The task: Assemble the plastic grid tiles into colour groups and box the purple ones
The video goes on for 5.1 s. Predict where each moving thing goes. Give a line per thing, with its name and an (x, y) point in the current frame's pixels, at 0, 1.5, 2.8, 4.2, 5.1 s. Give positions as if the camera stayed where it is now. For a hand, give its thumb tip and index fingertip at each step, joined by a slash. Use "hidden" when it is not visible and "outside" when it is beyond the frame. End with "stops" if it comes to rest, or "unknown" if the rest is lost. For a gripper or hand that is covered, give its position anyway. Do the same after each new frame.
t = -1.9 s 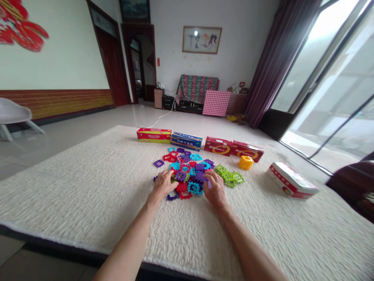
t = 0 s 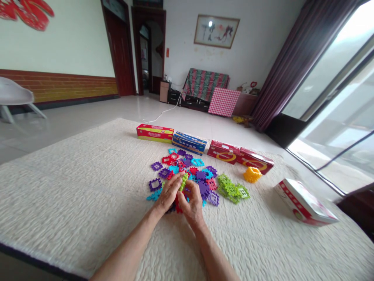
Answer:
green grid tile: (183, 182) (195, 180) (230, 185) hidden hidden
light blue lattice tile: (154, 196) (162, 203) (156, 199) stops
left hand: (181, 178)/(185, 173) (170, 189)/(170, 179) (226, 189)/(226, 179) (229, 182)/(230, 180) (233, 178)/(235, 178)
right hand: (180, 192)/(183, 182) (191, 185)/(197, 180) (231, 193)/(239, 185) (232, 194)/(235, 184) (243, 193)/(246, 185)

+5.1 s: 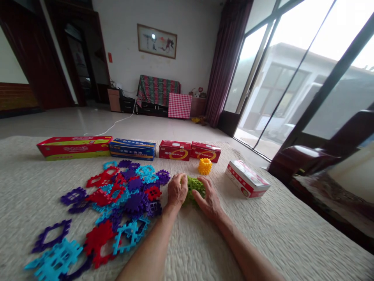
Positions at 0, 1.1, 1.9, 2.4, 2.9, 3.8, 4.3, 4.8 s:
right hand: (195, 190)/(197, 180) (216, 178)/(213, 175) (212, 186)/(215, 179) (216, 188)/(214, 182) (210, 196)/(204, 191) (220, 187)/(214, 183) (210, 185)/(212, 179) (213, 187)/(211, 180)

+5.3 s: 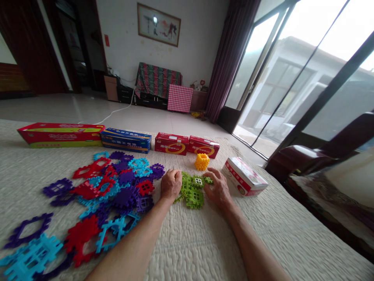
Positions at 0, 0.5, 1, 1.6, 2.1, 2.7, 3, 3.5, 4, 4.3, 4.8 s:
green grid tile: (198, 181) (198, 181) (195, 182) (202, 179) (209, 178) (209, 177) hidden hidden hidden hidden hidden
green grid tile: hidden hidden hidden hidden hidden hidden hidden (195, 188) (201, 174) (209, 177) (209, 177)
right hand: (207, 185)/(203, 177) (206, 182)/(200, 178) (198, 181)/(193, 177) (202, 183)/(197, 173) (211, 181)/(205, 174) (210, 180)/(205, 173) (204, 187)/(194, 183) (204, 191)/(195, 188) (207, 181)/(202, 179) (197, 183)/(192, 183) (191, 198)/(191, 182)

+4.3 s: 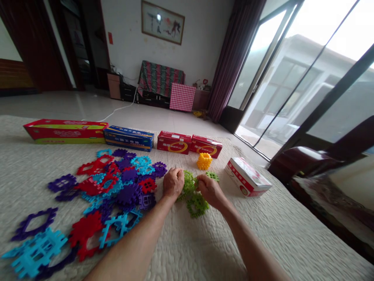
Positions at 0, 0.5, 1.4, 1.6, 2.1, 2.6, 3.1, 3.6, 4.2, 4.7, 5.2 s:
green grid tile: (199, 203) (199, 203) (199, 203) (199, 203) (199, 203) (199, 203) (199, 203) (199, 203) (199, 203) (204, 207) (203, 193)
right hand: (200, 182)/(195, 183) (193, 197)/(193, 182) (210, 179)/(214, 173) (210, 177)/(215, 173) (208, 179)/(215, 173) (209, 178)/(214, 173) (208, 177)/(217, 172) (209, 180)/(215, 171) (212, 180)/(213, 168) (211, 215)/(199, 201) (209, 191)/(204, 192)

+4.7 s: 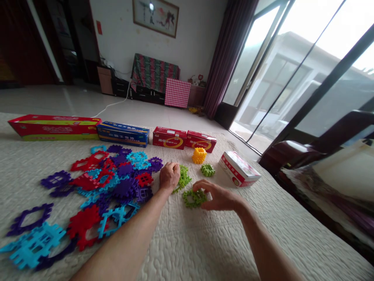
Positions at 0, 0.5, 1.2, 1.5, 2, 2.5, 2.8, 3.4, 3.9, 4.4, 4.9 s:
green grid tile: (198, 197) (198, 185) (199, 187) (199, 184) (200, 178) (208, 167) stops
green grid tile: hidden hidden hidden hidden hidden hidden hidden (183, 174) (184, 176) (188, 175) (191, 176)
right hand: (205, 204)/(193, 192) (203, 182)/(198, 184) (202, 193)/(194, 184) (198, 186)/(200, 179) (199, 182)/(202, 175) (208, 169)/(210, 163) (208, 169)/(210, 162) (191, 179)/(189, 170) (192, 177)/(186, 170) (195, 174)/(194, 170) (199, 174)/(195, 169)

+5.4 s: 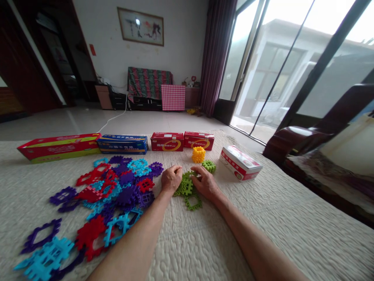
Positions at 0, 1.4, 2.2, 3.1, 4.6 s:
green grid tile: (189, 179) (185, 182) (188, 181) (206, 165) (205, 164)
left hand: (180, 169)/(183, 168) (169, 177)/(176, 169) (167, 173)/(174, 169) (169, 173)/(174, 170) (162, 172)/(169, 167)
right hand: (194, 177)/(190, 171) (195, 186)/(186, 173) (197, 187)/(186, 173) (214, 168)/(205, 157) (180, 182)/(174, 180)

